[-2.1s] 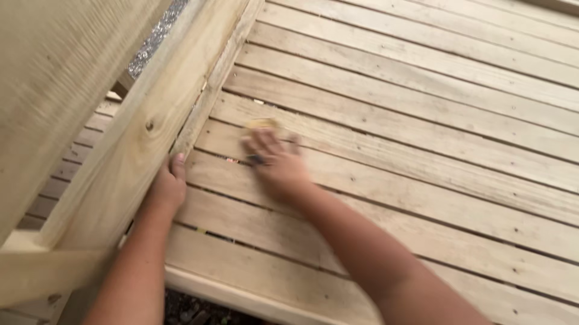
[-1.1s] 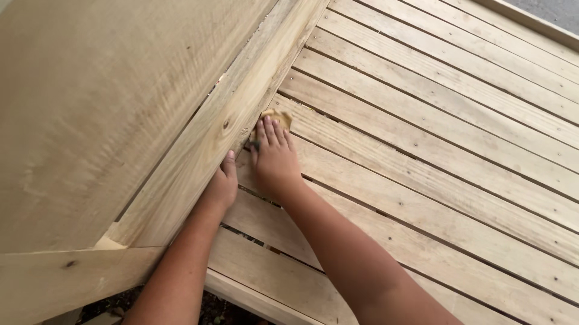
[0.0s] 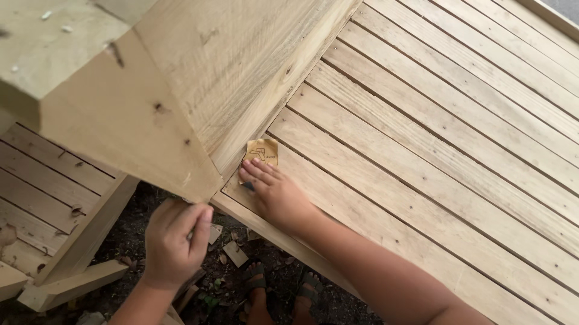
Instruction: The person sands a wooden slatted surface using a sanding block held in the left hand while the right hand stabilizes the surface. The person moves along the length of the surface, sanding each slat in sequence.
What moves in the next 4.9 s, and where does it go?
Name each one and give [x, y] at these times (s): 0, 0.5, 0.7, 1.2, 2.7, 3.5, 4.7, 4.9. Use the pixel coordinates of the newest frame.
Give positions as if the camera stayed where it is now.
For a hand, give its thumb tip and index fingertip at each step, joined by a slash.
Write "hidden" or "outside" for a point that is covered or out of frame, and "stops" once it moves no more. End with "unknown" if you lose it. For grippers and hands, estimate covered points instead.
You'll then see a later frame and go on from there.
folded yellow and black sandpaper: [260, 158] [283, 129] [258, 151] [248, 162] [301, 104] [452, 219] [356, 155] [413, 230]
left hand: [210, 211]/[212, 207] [220, 206]/[216, 208] [219, 206]/[216, 207] [228, 209]/[224, 213] [332, 114]/[329, 92] [432, 217]/[441, 213] [361, 168]/[361, 162] [411, 251]/[425, 237]
right hand: [259, 187]/[248, 163] [270, 160]/[260, 139] [253, 187]/[242, 166] [256, 192]/[238, 174] [474, 225]/[483, 211] [462, 226]/[474, 212] [473, 227]/[473, 212] [474, 226]/[473, 212]

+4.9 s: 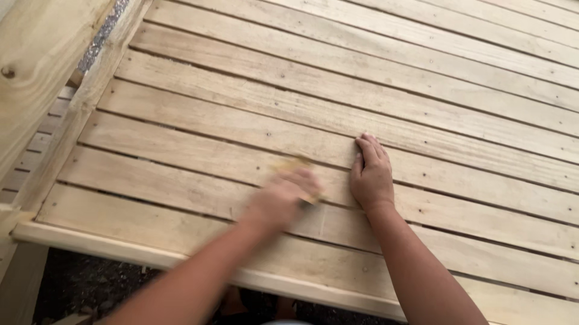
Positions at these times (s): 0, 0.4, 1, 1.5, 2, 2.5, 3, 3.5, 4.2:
folded yellow and black sandpaper: [299, 179] [189, 143] [140, 137] [93, 168] [398, 243] [231, 225] [351, 255] [164, 217] [202, 227]
left hand: [302, 199]/[314, 181] [202, 148]/[207, 136] [166, 148]/[173, 131] [127, 177]/[140, 155] [406, 281]/[411, 264] [223, 251]/[239, 253] [342, 288]/[353, 285] [166, 246]/[186, 239] [205, 253]/[228, 242]
right hand: [361, 154]/[358, 140] [360, 152]/[358, 138] [357, 150]/[356, 136] [357, 148]/[355, 134] [401, 182]/[394, 169] [391, 189]/[388, 179] [400, 227]/[396, 216] [399, 236]/[394, 224] [417, 242]/[401, 230]

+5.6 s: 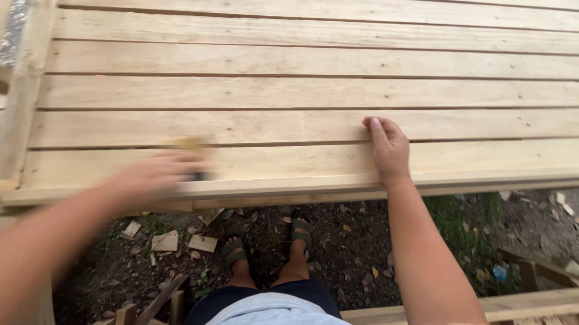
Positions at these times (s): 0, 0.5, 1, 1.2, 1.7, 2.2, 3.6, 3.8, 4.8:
folded yellow and black sandpaper: [188, 156] [309, 148] [95, 162] [283, 149] [70, 150] [346, 107] [339, 92] [333, 93] [205, 84]
left hand: [187, 193]/[199, 186] [303, 167]/[315, 166] [113, 179]/[134, 175] [281, 174]/[296, 169] [98, 166]/[109, 147] [345, 139]/[355, 127] [336, 120]/[346, 113] [329, 119]/[339, 112] [209, 104]/[214, 95]
right hand: [374, 122]/[365, 120] [373, 121]/[367, 120] [352, 119]/[353, 117] [352, 115]/[351, 111] [368, 116]/[360, 105] [365, 114]/[366, 102] [373, 105]/[365, 93] [374, 104]/[367, 92] [396, 88]/[388, 79]

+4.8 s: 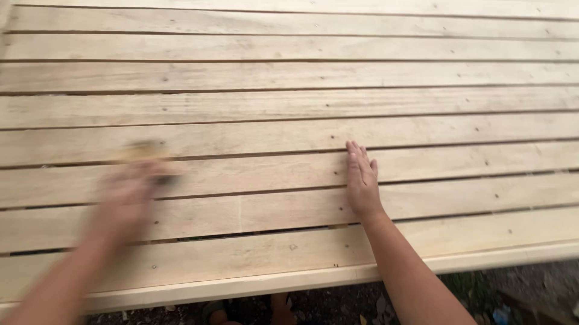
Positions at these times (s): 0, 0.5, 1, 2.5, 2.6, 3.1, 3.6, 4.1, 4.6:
folded yellow and black sandpaper: [147, 162] [302, 164] [26, 208] [21, 252] [90, 245] [149, 220] [301, 131] [199, 100] [105, 110]
left hand: [151, 185]/[160, 171] [304, 193]/[308, 174] [75, 210]/[70, 196] [56, 253]/[34, 249] [128, 246]/[102, 243] [175, 208]/[154, 186] [318, 170]/[322, 136] [218, 124]/[216, 94] [132, 111]/[123, 92]
right hand: [355, 157]/[349, 143] [332, 151]/[328, 137] [284, 150]/[282, 135] [229, 159]/[227, 135] [242, 160]/[238, 136] [287, 153]/[281, 133] [320, 138]/[323, 113] [324, 123]/[341, 96] [325, 124]/[339, 98]

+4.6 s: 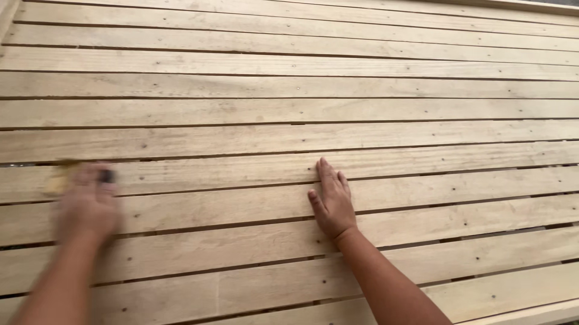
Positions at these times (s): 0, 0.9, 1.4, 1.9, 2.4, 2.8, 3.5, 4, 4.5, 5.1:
folded yellow and black sandpaper: [80, 177] [238, 151] [87, 152] [200, 127] [287, 141] [282, 175] [351, 159] [276, 152] [145, 143] [190, 135]
left hand: [110, 175]/[101, 155] [251, 176]/[252, 167] [120, 152]/[118, 147] [208, 142]/[214, 144] [300, 164]/[304, 165] [252, 158]/[263, 158] [142, 178]/[126, 161] [121, 177]/[112, 155] [14, 165]/[8, 149] outside
right hand: [309, 188]/[323, 158] [304, 187]/[321, 156] [304, 186]/[323, 157] [308, 184]/[326, 158] [314, 182]/[333, 154] [291, 192]/[281, 181] [321, 148]/[348, 133] [266, 154]/[272, 140] [118, 165]/[124, 139] [169, 137]/[187, 118]

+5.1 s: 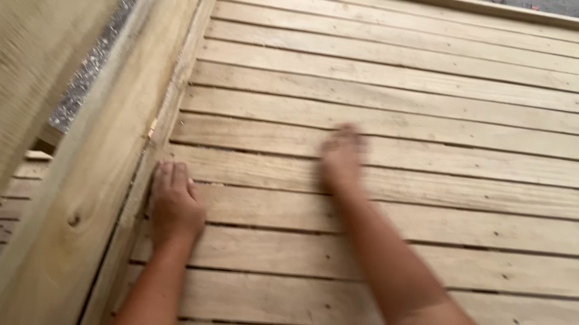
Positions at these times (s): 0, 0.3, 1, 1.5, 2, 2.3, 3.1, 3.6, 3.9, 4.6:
folded yellow and black sandpaper: [345, 141] [213, 141] [219, 160] [360, 135] [257, 138] [407, 152] [421, 195] [379, 191] [306, 205] [180, 179]
left hand: [186, 180]/[178, 164] [190, 178]/[181, 161] [195, 182]/[185, 166] [194, 179]/[184, 163] [193, 181]/[182, 163] [191, 178]/[182, 161] [197, 195]/[187, 171] [181, 192]/[174, 173] [177, 250]/[174, 224] [138, 258]/[143, 235]
right hand: [328, 141]/[341, 124] [196, 156]/[199, 128] [213, 184]/[204, 157] [342, 142]/[350, 122] [255, 160]/[246, 141] [393, 165]/[397, 141] [410, 197]/[405, 185] [370, 207]/[369, 175] [301, 233]/[297, 202] [164, 210]/[169, 169]

